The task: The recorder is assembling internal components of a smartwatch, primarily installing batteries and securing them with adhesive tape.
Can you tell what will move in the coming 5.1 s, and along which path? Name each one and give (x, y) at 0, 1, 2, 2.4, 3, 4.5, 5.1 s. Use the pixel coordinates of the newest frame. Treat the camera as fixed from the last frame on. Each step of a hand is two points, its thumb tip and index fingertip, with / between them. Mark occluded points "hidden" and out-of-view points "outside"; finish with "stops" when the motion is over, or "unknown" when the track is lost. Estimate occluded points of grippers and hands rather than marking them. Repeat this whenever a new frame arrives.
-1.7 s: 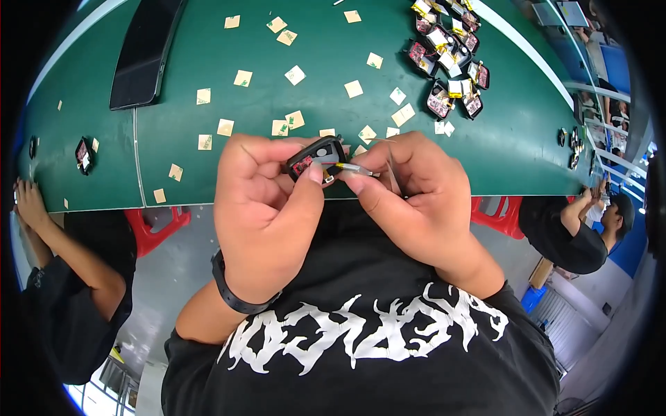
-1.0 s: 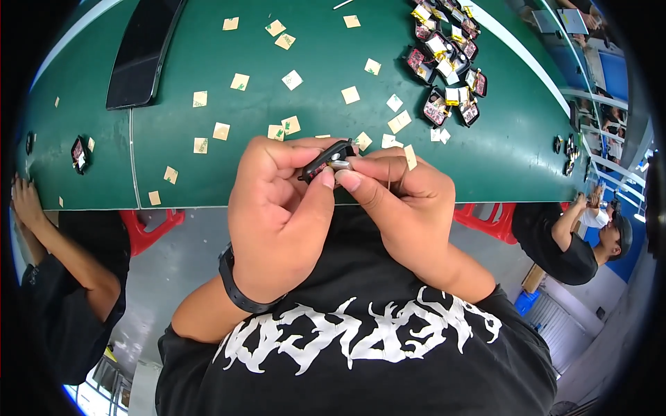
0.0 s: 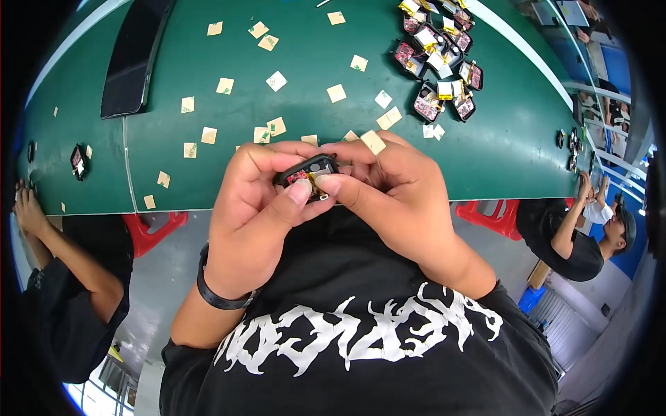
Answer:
black smartwatch case with battery: (308, 175) (220, 181) (93, 166) stops
black smartwatch case with battery: (428, 102) (424, 104) (301, 168) (308, 177) (306, 171) (296, 156) (306, 166)
metal tweezers: (378, 172) hidden (338, 233) (350, 203) (365, 163) (330, 173) (337, 177)
tan adhesive backing square: (373, 142) (439, 115) (425, 161) (417, 183) (351, 135) (323, 149) (329, 156)
left hand: (302, 183)/(294, 160) (203, 191)/(224, 134) (275, 177)/(296, 130) (312, 189)/(316, 142) (307, 176)/(311, 146) (302, 168)/(309, 139) (303, 173)/(310, 143)
right hand: (332, 184)/(345, 171) (432, 122)/(438, 103) (336, 211)/(331, 185) (387, 195)/(418, 198) (365, 175)/(368, 168) (335, 184)/(343, 173) (339, 186)/(350, 180)

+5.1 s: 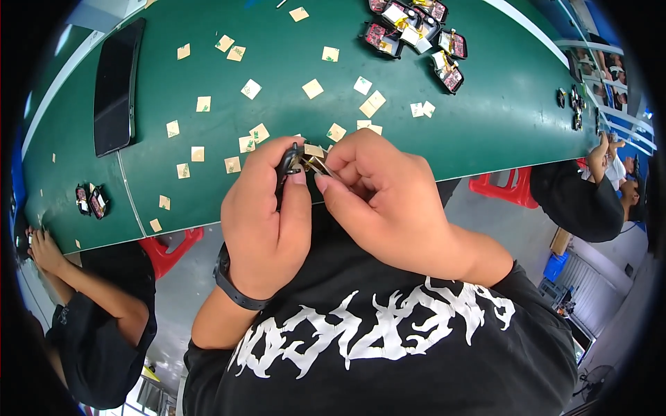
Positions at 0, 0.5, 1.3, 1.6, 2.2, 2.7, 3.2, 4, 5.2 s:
black smartwatch case with battery: (290, 166) (277, 166) (282, 162) (280, 162) (279, 173) (274, 182) (202, 191) (208, 243) (163, 217)
metal tweezers: (327, 172) (333, 182) (336, 150) (322, 146) (335, 117) hidden hidden hidden hidden
left hand: (293, 173)/(295, 143) (283, 168)/(291, 145) (283, 169)/(295, 145) (275, 180)/(292, 143) (269, 181)/(290, 151) (253, 163)/(281, 161) (205, 203)/(187, 145) (194, 276)/(181, 196) (154, 243)/(139, 188)
right hand: (330, 180)/(340, 173) (322, 189)/(337, 167) (313, 172)/(313, 163) (304, 165)/(305, 164) (291, 165)/(317, 149) (424, 112)/(429, 110) (438, 88)/(459, 68) (449, 79)/(464, 69) (433, 97)/(450, 77)

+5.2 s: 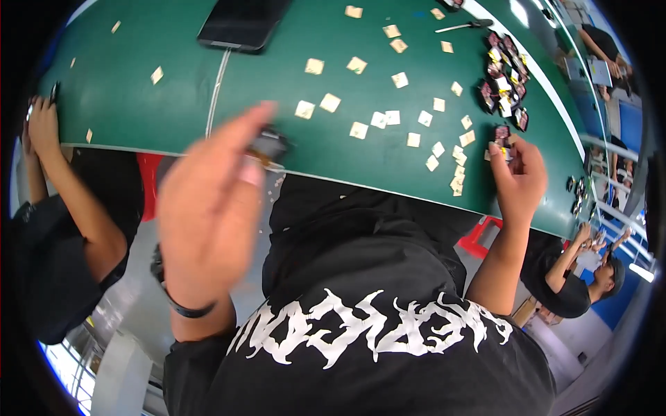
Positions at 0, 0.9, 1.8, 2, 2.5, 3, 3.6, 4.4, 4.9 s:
black smartwatch case with battery: (265, 145) (111, 99) stops
black smartwatch case with battery: (504, 140) (369, 135) (371, 134) (368, 136) (355, 140) (359, 134) (363, 137) (358, 137) (358, 134)
metal tweezers: hidden hidden (406, 148) (400, 147) (406, 152) (419, 140) (420, 149) (437, 135) (423, 147)
tan adhesive backing square: hidden hidden hidden hidden (331, 56) (278, 9) stops
left hand: (232, 170)/(244, 101) (369, 147)/(376, 112) (362, 138)/(368, 108) (360, 143)/(366, 116) (342, 137)/(354, 115) (356, 140)/(357, 115) (359, 146)/(365, 125) (349, 141)/(360, 115) (353, 144)/(363, 119)
right hand: (492, 148)/(508, 138) (439, 181)/(445, 134) (403, 159)/(416, 150) (399, 157)/(417, 154) (399, 160)/(420, 164) (384, 146)/(389, 148) (382, 156)/(387, 156) (396, 137)/(389, 138) (384, 151)/(380, 144)

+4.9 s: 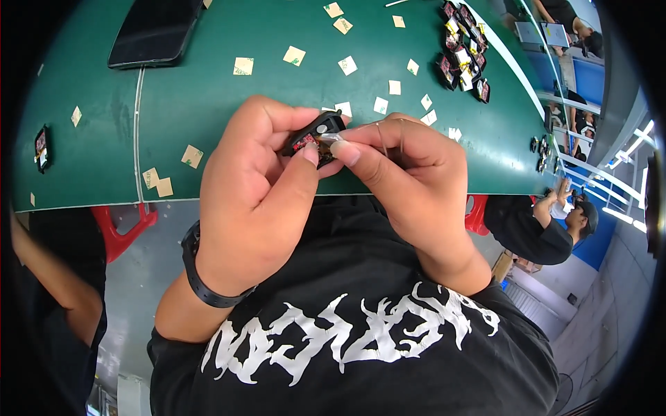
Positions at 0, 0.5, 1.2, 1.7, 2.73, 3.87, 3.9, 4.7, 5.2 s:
black smartwatch case with battery: (315, 138) (314, 137) (314, 144) (315, 145) (350, 164) (314, 164) (314, 163) (69, 124) (133, 70)
black smartwatch case with battery: (445, 72) (445, 72) (445, 72) (445, 72) (445, 72) (445, 72) (445, 72) (435, 73) (357, 126)
metal tweezers: (392, 141) (400, 131) (387, 139) (388, 120) (394, 142) (366, 147) (366, 146) (432, 103) (437, 142)
left hand: (311, 149)/(319, 118) (321, 154)/(318, 117) (323, 166)/(317, 120) (308, 165)/(315, 125) (318, 169)/(328, 132) (296, 183)/(280, 121) (296, 183)/(279, 122) (53, 138)/(37, 119) (369, 138)/(358, 97)
right hand: (347, 153)/(341, 144) (357, 139)/(345, 137) (342, 147)/(332, 146) (333, 142)/(368, 139) (354, 159)/(344, 150) (340, 175)/(321, 161) (340, 174)/(320, 161) (443, 106)/(445, 91) (428, 155)/(430, 135)

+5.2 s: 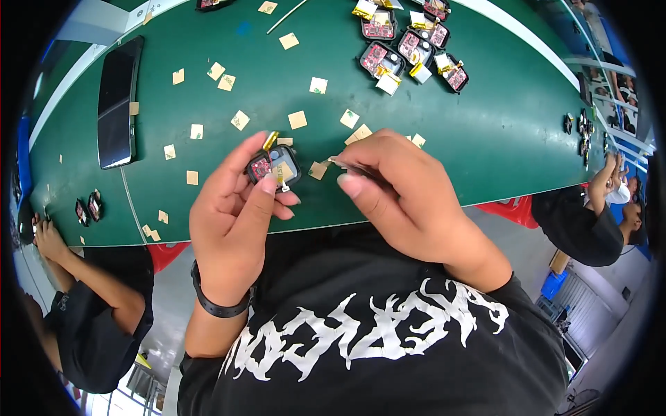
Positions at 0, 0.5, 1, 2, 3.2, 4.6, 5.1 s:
metal tweezers: (356, 170) (324, 155) (307, 174) (320, 157) (319, 174) (309, 149) (328, 165)
tan adhesive backing square: (282, 172) (277, 166) (276, 165) (277, 165) (276, 164) (265, 140) (290, 145)
left hand: (276, 183)/(272, 139) (271, 183)/(234, 134) (270, 185)/(223, 132) (267, 177)/(208, 127) (264, 178)/(217, 127) (270, 177)/(229, 125) (270, 179)/(260, 160)
right hand: (343, 188)/(342, 164) (320, 167)/(332, 196) (299, 195)/(308, 196) (327, 177)/(332, 159) (305, 189)/(311, 184) (284, 171)/(293, 159) (304, 182)/(313, 173)

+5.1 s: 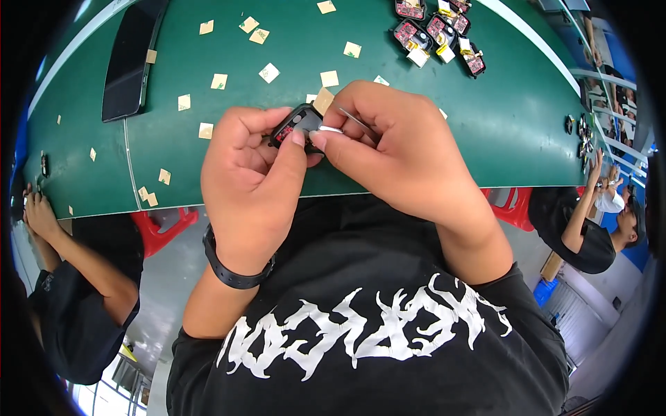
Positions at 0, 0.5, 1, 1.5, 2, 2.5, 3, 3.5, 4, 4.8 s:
black smartwatch case with battery: (298, 128) (281, 131) (279, 129) (271, 127) (271, 138) (257, 172) (234, 196) (236, 198) (99, 178) (97, 137)
black smartwatch case with battery: (411, 37) (411, 37) (411, 37) (411, 37) (411, 37) (411, 37) (411, 37) (411, 37) (408, 38) (333, 126)
metal tweezers: (360, 125) (367, 128) (373, 125) (364, 111) (360, 94) (348, 146) (327, 168) (267, 187) (441, 55) (422, 132)
tan adhesive backing square: (323, 101) (340, 109) (343, 101) (339, 89) (333, 73) (317, 124) (305, 145) (238, 181) (429, 39) (401, 108)
left hand: (298, 134)/(289, 114) (296, 137)/(289, 118) (299, 137)/(295, 115) (296, 145)/(293, 116) (284, 148)/(284, 121) (285, 179)/(282, 148) (244, 194)/(270, 163) (233, 203)/(246, 186) (97, 173)/(102, 164) (334, 144)/(336, 95)
right hand: (334, 140)/(342, 132) (325, 141)/(338, 140) (335, 126)/(341, 126) (313, 128)/(315, 131) (306, 133)/(338, 126) (302, 167)/(318, 162) (290, 194)/(289, 176) (253, 210)/(263, 190) (410, 67)/(436, 41) (394, 152)/(385, 120)

